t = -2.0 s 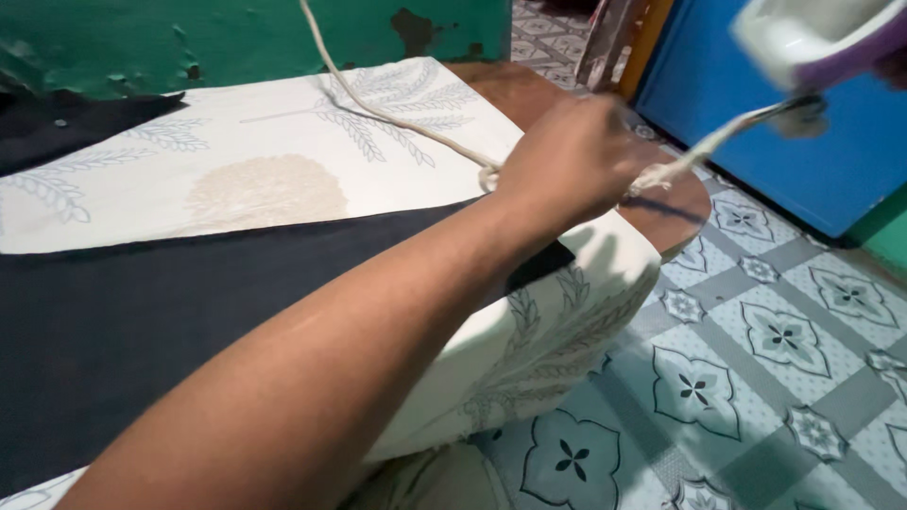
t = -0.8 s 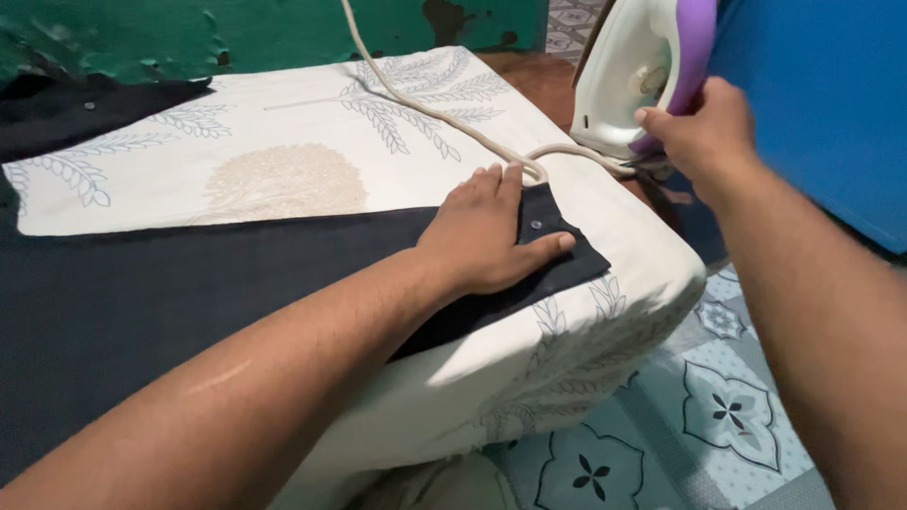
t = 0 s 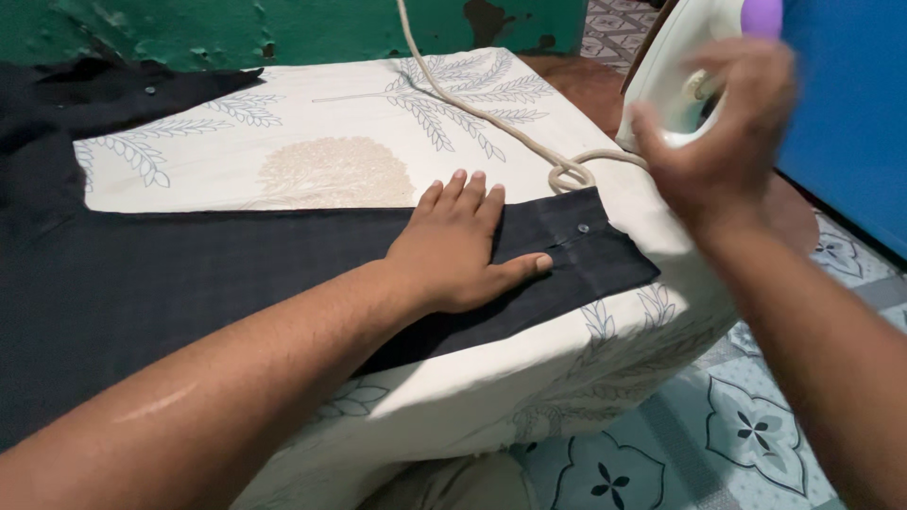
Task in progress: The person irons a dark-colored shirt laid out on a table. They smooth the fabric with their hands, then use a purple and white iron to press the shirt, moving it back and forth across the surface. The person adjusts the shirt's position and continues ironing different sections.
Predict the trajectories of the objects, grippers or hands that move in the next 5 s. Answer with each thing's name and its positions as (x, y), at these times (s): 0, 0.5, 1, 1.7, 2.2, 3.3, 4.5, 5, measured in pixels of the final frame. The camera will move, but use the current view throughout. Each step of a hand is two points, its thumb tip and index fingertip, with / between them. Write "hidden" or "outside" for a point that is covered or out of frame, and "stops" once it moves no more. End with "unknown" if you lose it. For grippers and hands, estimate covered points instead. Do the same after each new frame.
dark checked shirt: (170, 276) (111, 282) (9, 292) (101, 258) (80, 273) (36, 194) (113, 237) (135, 263)
purple and white iron: (687, 78) (601, 68) stops
left hand: (544, 268)/(492, 186) (403, 354)/(392, 247) (126, 442)/(151, 355) (181, 444)/(170, 365) (200, 405)/(205, 389) outside (39, 148)/outside (89, 146)/(72, 153)
right hand: (642, 124)/(683, 85) (543, 305)/(536, 205) (494, 343)/(487, 292) (728, 84)/(746, 130) (363, 406)/(355, 335) (649, 107)/(636, 88) (640, 171)/(668, 200) (642, 189)/(666, 206)

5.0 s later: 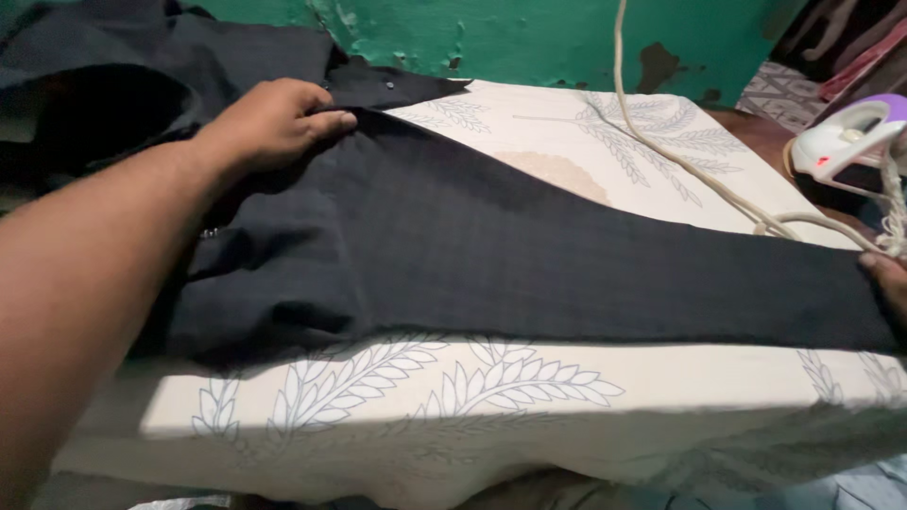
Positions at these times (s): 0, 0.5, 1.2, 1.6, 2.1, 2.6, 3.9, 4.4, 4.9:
dark checked shirt: (347, 227) (346, 229) (342, 204) (354, 201) (351, 198) (335, 186) (399, 169) (348, 187) (328, 194)
purple and white iron: (855, 146) (855, 146) (855, 146) (855, 146) (855, 146) (855, 146) (852, 136) outside (851, 232)
left hand: (349, 126)/(326, 128) (394, 138)/(361, 106) (535, 255)/(504, 192) (537, 256)/(507, 193) (537, 258)/(504, 196) (493, 241)/(456, 175) (500, 274)/(503, 210) (500, 259)/(467, 186) (500, 261)/(497, 201)
right hand: (820, 255)/(845, 278) (861, 231)/(882, 211) (785, 204)/(789, 221) (756, 216)/(788, 214) (796, 166)/(822, 140) (764, 280)/(787, 232) (843, 108)/(842, 121) (885, 105)/(890, 92) outside

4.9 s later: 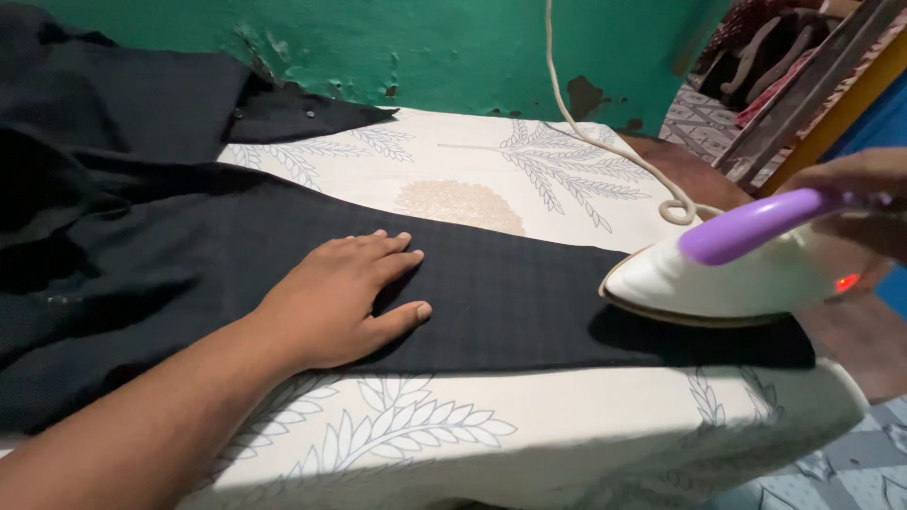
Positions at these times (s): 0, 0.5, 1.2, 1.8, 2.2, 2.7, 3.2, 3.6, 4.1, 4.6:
dark checked shirt: (234, 255) (224, 254) (231, 256) (251, 263) (259, 259) (310, 252) (316, 262) (305, 268) (291, 261) (258, 240)
purple and white iron: (737, 265) (661, 305) (678, 296) (774, 335) (787, 338) (774, 310) (789, 342) (741, 323) (654, 322) (674, 305)
left hand: (420, 313)/(417, 251) (411, 347)/(422, 269) (420, 356)/(420, 267) (422, 363)/(422, 270) (420, 360)/(419, 275) (413, 362)/(410, 325) (411, 415)/(412, 389) (422, 403)/(435, 390) (446, 396)/(431, 377) (452, 391)/(411, 379)
right hand: (796, 220)/(783, 187) (611, 289)/(675, 256) (624, 261)/(718, 257) (715, 302)/(817, 275) (727, 288)/(836, 299) (710, 226)/(771, 245) (728, 267)/(783, 268) (690, 258)/(732, 252) (585, 260)/(653, 266) (622, 252)/(676, 253)

